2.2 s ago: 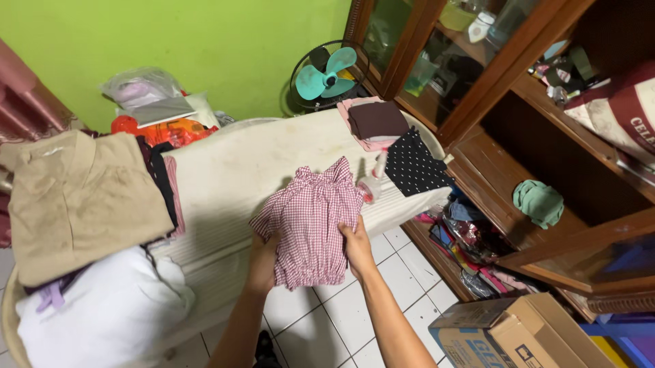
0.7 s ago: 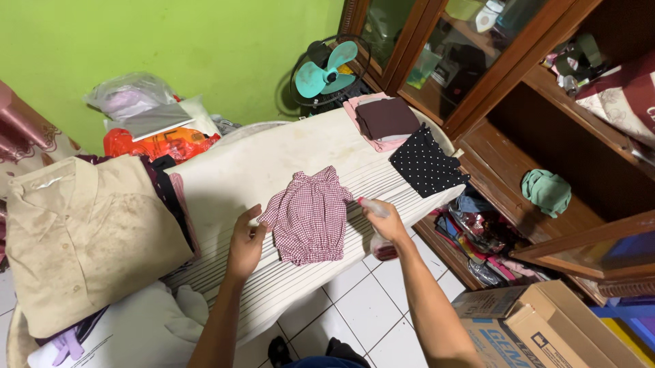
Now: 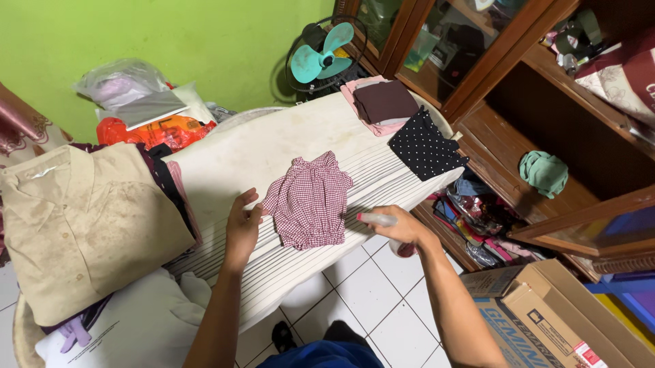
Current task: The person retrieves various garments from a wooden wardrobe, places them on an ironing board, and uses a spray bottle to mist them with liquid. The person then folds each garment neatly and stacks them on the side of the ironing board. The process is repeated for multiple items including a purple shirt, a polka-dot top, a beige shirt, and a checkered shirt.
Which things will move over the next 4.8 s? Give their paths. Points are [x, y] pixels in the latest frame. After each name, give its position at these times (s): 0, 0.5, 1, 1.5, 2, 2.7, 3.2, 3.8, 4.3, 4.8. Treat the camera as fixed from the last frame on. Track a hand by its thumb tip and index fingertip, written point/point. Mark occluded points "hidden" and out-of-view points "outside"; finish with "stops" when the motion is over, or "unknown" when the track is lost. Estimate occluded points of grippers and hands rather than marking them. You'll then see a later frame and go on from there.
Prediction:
red checkered blouse: [309, 202] [309, 202] [309, 202] [298, 203] [299, 200] [294, 169] [299, 181] stops
spray bottle with red nozzle: [393, 232] [387, 214] [378, 166] [378, 163] [378, 163] [378, 163] [378, 163] [368, 196] [369, 206] [373, 193]
left hand: [259, 206]/[253, 191] [259, 196]/[255, 183] [277, 187]/[269, 177] [297, 186]/[281, 184] [296, 184]/[284, 178] [283, 203]/[293, 193] [271, 211]/[283, 199] [262, 201]/[267, 187] [257, 199]/[259, 186] [256, 194]/[257, 181]
right hand: [376, 230]/[364, 224] [371, 205]/[367, 201] [371, 162]/[389, 151] [321, 191]/[339, 185] [314, 181]/[317, 170] [326, 219]/[309, 201] [380, 177]/[414, 170] [360, 186]/[348, 167] [358, 201]/[343, 188] [356, 174]/[357, 168]

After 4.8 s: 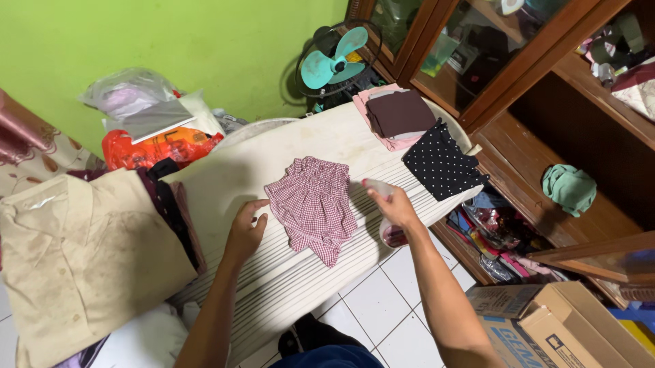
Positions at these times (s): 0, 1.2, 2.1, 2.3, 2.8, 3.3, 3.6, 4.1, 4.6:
red checkered blouse: [313, 205] [310, 209] [320, 211] [320, 209] [321, 216] [316, 231] [258, 222] [91, 259] [52, 238]
spray bottle with red nozzle: [389, 215] [399, 181] stops
left hand: [266, 215]/[267, 201] [302, 179]/[306, 159] [289, 248]/[297, 241] [311, 221]/[306, 199] [298, 212]/[277, 197] [294, 220]/[293, 211] [225, 226]/[225, 214] [62, 273]/[17, 267] [96, 235]/[73, 209]
right hand: [370, 193]/[371, 185] [327, 183]/[339, 176] [341, 255]/[329, 231] [314, 222]/[322, 201] [343, 217]/[367, 209] [340, 221]/[338, 219] [288, 203]/[282, 195] [122, 223]/[145, 197] [119, 222]/[118, 194]

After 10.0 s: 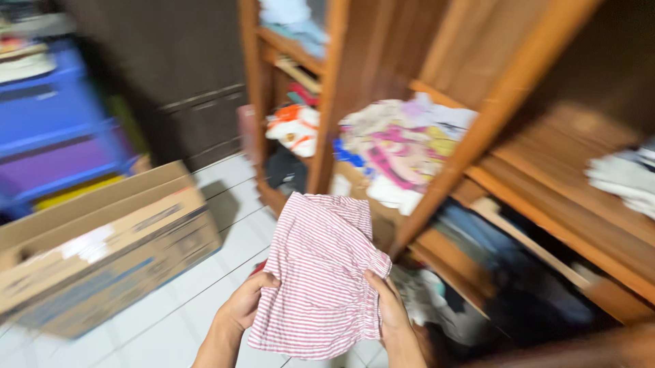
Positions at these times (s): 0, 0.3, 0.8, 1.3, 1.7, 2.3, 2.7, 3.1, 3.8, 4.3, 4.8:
pink striped garment: [319, 276] [169, 340] outside outside outside hidden hidden hidden hidden hidden hidden
left hand: [276, 279]/[296, 271] outside/[124, 323] outside outside unknown
right hand: [369, 273]/[361, 262] [231, 307]/[222, 296] outside outside outside outside outside outside outside outside outside

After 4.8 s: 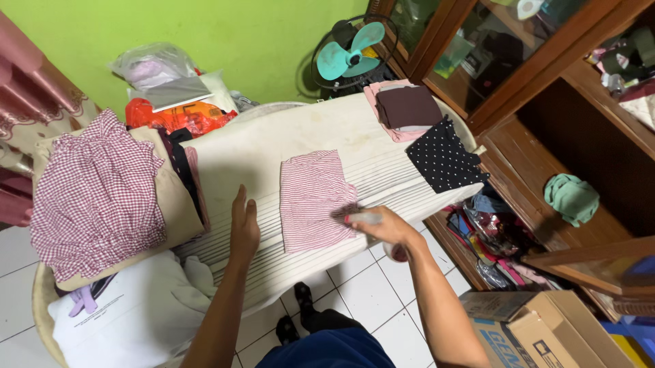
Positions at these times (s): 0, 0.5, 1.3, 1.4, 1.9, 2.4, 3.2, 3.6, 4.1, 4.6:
spray bottle with red nozzle: [387, 235] [384, 187] [387, 166] [387, 166] [387, 166] [387, 166] [381, 171] [367, 193] [377, 198] [376, 213]
pink striped garment: [316, 200] [316, 200] [309, 202] [307, 201] [308, 158] [303, 174] stops
left hand: [252, 202]/[245, 186] [242, 177]/[236, 168] [280, 177]/[268, 176] [282, 179]/[272, 176] [280, 144]/[279, 137] [261, 210]/[276, 202] [267, 189]/[266, 165] [264, 190]/[258, 168] [263, 190]/[257, 169] [261, 191]/[253, 170]
right hand: [357, 227]/[351, 223] [372, 161]/[371, 161] [347, 203]/[355, 195] [328, 186]/[346, 162] [328, 152]/[331, 150] [336, 217]/[321, 198] [375, 163]/[392, 147] [351, 178]/[351, 176] [358, 186]/[360, 187] [352, 207]/[352, 205]

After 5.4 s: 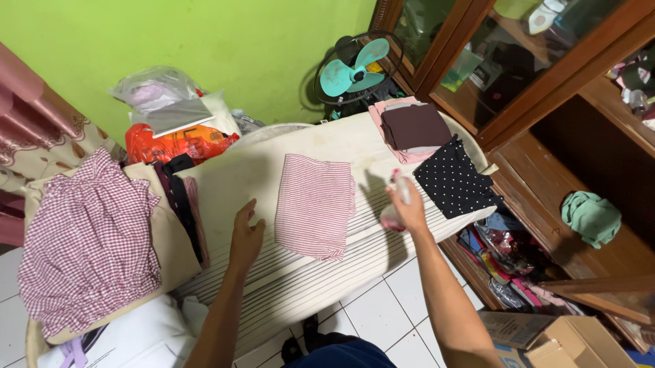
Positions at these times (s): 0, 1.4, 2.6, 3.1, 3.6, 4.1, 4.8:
pink striped garment: [314, 205] [314, 205] [259, 215] [74, 242] [34, 240] [34, 240] hidden
left hand: [263, 221]/[254, 200] [306, 188]/[301, 168] [233, 205]/[225, 201] [64, 246]/[27, 236] [119, 223]/[100, 197] [96, 238]/[108, 212] outside
right hand: [387, 190]/[392, 177] [307, 188]/[312, 169] [304, 198]/[308, 195] [159, 197]/[183, 183] [142, 212]/[144, 184] [181, 254]/[191, 220] outside

